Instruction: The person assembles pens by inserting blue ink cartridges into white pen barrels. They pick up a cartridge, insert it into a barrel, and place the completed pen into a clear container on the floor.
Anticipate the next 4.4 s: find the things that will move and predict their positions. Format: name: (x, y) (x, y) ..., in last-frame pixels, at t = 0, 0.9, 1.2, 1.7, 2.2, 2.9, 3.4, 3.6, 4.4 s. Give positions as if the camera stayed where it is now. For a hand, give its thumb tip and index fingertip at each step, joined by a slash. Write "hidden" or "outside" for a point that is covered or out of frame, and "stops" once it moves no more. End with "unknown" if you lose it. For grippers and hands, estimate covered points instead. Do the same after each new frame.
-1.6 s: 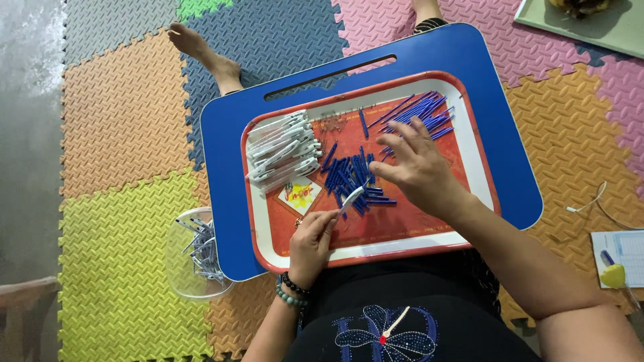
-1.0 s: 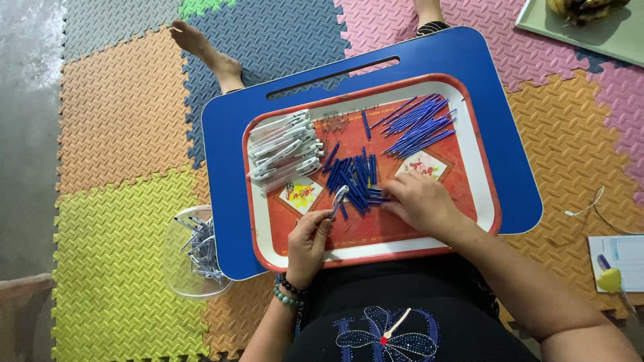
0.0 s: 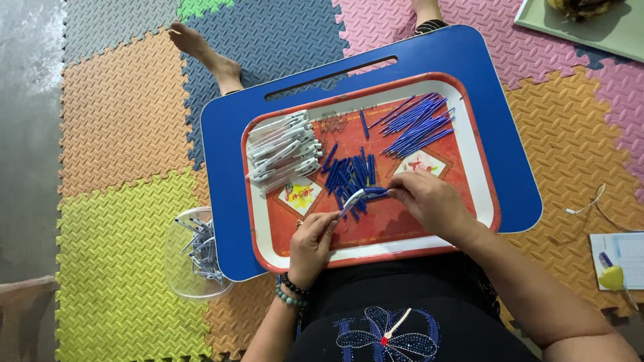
white pen barrel: (349, 203) (352, 207) (353, 208) (352, 207) (352, 208) (186, 226) hidden hidden hidden
white pen barrel: hidden hidden hidden hidden hidden hidden hidden (283, 186) (349, 200)
left hand: (336, 221)/(341, 214) (337, 226)/(343, 218) (336, 226)/(341, 218) (336, 226)/(340, 217) (337, 229)/(340, 219) (181, 241)/(175, 236) (280, 186)/(281, 173) (284, 189)/(282, 178) (340, 220)/(345, 210)
right hand: (389, 192)/(390, 185) (382, 183)/(382, 178) (375, 190)/(373, 188) (368, 195)/(368, 193) (368, 199)/(366, 195) (385, 152)/(382, 146) (338, 134)/(340, 136) (346, 136)/(353, 133) (358, 176)/(362, 164)

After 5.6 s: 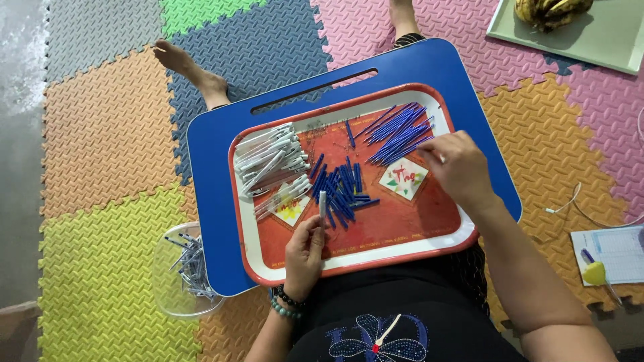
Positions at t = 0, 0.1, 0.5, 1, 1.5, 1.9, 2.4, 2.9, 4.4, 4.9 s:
white pen barrel: (322, 207) (323, 206) (326, 205) (334, 207) (345, 214) (332, 211) (339, 212) (343, 215) (346, 217) (325, 212)
short blue pen tube: (366, 204) (366, 204) (366, 204) (366, 204) (366, 204) (369, 203) (372, 185) (361, 197) hidden hidden
thin blue ink cartridge: hidden hidden (386, 151) (355, 184) (354, 197) hidden hidden hidden hidden hidden
left hand: (321, 231)/(324, 218) (321, 228)/(325, 218) (323, 229)/(324, 215) (328, 230)/(331, 216) (334, 234)/(339, 221) (325, 233)/(328, 220) (330, 235)/(332, 220) (330, 232)/(336, 220) (333, 235)/(339, 222) (314, 234)/(322, 223)
right hand: (419, 153)/(421, 150) (408, 159)/(410, 154) (403, 150)/(405, 146) (370, 179)/(370, 175) (365, 185)/(357, 188) (373, 208)/(375, 196) (378, 191)/(372, 182) (371, 197)/(369, 192) (358, 203)/(359, 202) (355, 200)/(350, 195)

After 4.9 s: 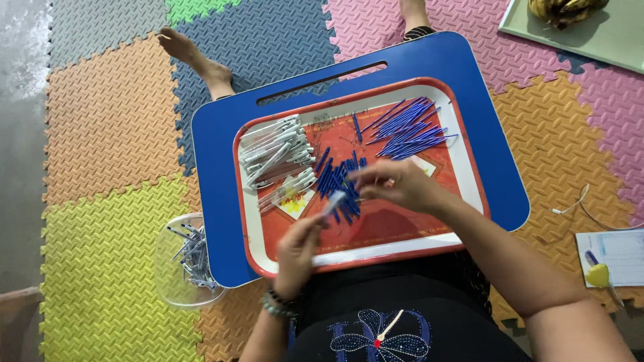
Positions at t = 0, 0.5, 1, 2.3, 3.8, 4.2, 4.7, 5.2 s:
white pen barrel: (331, 206) (183, 229) hidden hidden hidden hidden hidden hidden
white pen barrel: hidden hidden (288, 187) (347, 203) (342, 205) (343, 204) (323, 202) (329, 199)
short blue pen tube: (357, 128) (357, 128) (357, 128) (357, 128) (357, 128) (357, 128) (355, 133) (344, 182)
thin blue ink cartridge: hidden hidden hidden hidden (365, 177) (350, 193) hidden hidden
left hand: (320, 228)/(327, 217) (180, 244)/(164, 236) (281, 201)/(280, 187) (339, 224)/(342, 212) (332, 227)/(336, 212) (334, 226)/(338, 212) (321, 223)/(325, 210) (324, 221)/(327, 207)
right hand: (362, 194)/(357, 189) (355, 146)/(342, 135) (362, 161)/(365, 152) (352, 190)/(354, 179) (383, 164)/(379, 168) (360, 178)/(346, 187) (359, 137)/(364, 130) (348, 183)/(345, 179)

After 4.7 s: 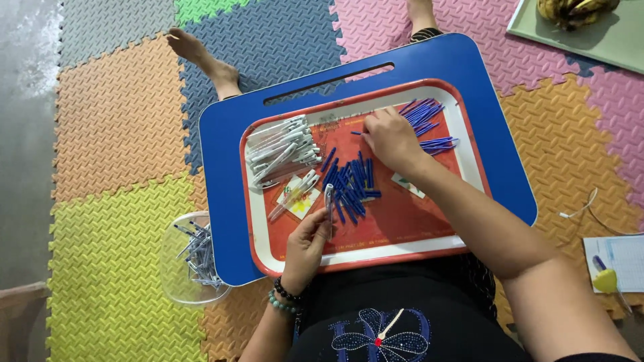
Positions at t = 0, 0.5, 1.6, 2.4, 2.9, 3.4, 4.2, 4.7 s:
white pen barrel: (329, 202) (335, 199) (349, 206) (347, 211) (346, 211) (348, 213) hidden hidden
short blue pen tube: (361, 134) (351, 182) (365, 191) hidden hidden hidden hidden hidden
left hand: (327, 223)/(330, 210) (329, 221)/(333, 208) (333, 227)/(341, 213) (331, 230)/(339, 218) (330, 232)/(337, 221) (331, 235)/(338, 223) (257, 216)/(256, 209) (296, 208)/(298, 201)
right hand: (364, 138)/(370, 131) (354, 183)/(351, 179) (367, 190)/(371, 187) (358, 195)/(367, 198) (354, 188)/(367, 202) (355, 183)/(374, 209) (451, 228)/(454, 224) (394, 199)/(392, 191)

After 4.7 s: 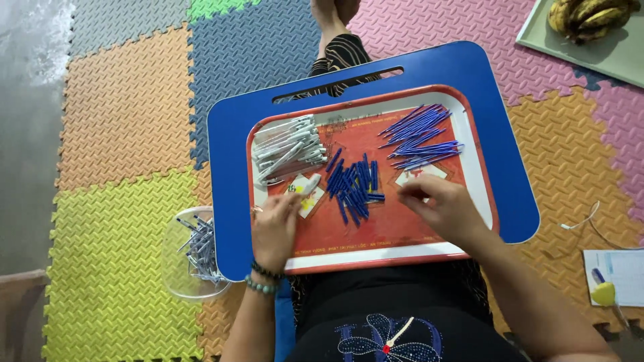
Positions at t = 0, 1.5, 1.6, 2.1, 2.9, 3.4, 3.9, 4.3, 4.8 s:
white pen barrel: (305, 191) (349, 204) (348, 203) (349, 204) (350, 206) (342, 205) (336, 202) (346, 207) (347, 207)
thin blue ink cartridge: hidden hidden hidden (415, 157) (378, 188) hidden hidden hidden hidden
left hand: (299, 205)/(302, 198) (340, 226)/(342, 212) (340, 224)/(341, 210) (341, 225)/(343, 211) (341, 226)/(344, 212) (335, 226)/(339, 213) (332, 222)/(332, 211) (339, 225)/(340, 212) (340, 225)/(342, 212)
right hand: (398, 200)/(396, 191) (435, 145)/(440, 146) (433, 146)/(435, 146) (430, 152)/(436, 152) (395, 181)/(394, 177) (348, 189)/(333, 184) (374, 187)/(365, 184) (370, 179)/(372, 172) (376, 177)/(378, 171)

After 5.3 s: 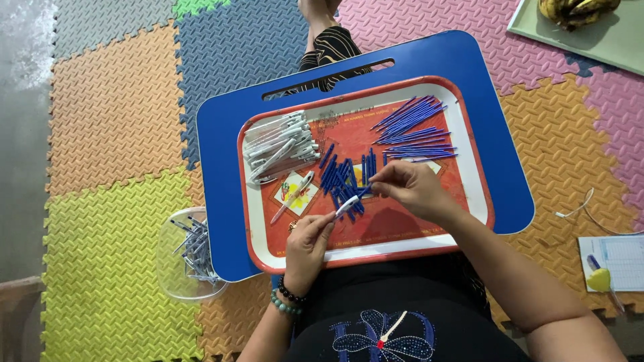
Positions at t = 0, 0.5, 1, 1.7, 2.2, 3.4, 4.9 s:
white pen barrel: (345, 207) (349, 207) (348, 206) (172, 222) hidden hidden hidden
white pen barrel: (293, 197) (293, 197) (293, 197) (293, 197) (293, 197) (355, 221) (346, 213)
left hand: (332, 225)/(336, 213) (334, 225)/(339, 215) (332, 224)/(336, 214) (173, 247)/(169, 239) (273, 207)/(271, 197) (346, 235)/(352, 225) (330, 229)/(338, 219)
right hand: (370, 187)/(371, 182) (367, 195)/(364, 192) (365, 196)/(366, 196) (420, 129)/(420, 125) (464, 198)/(473, 186) (373, 208)/(368, 203) (391, 172)/(388, 174)

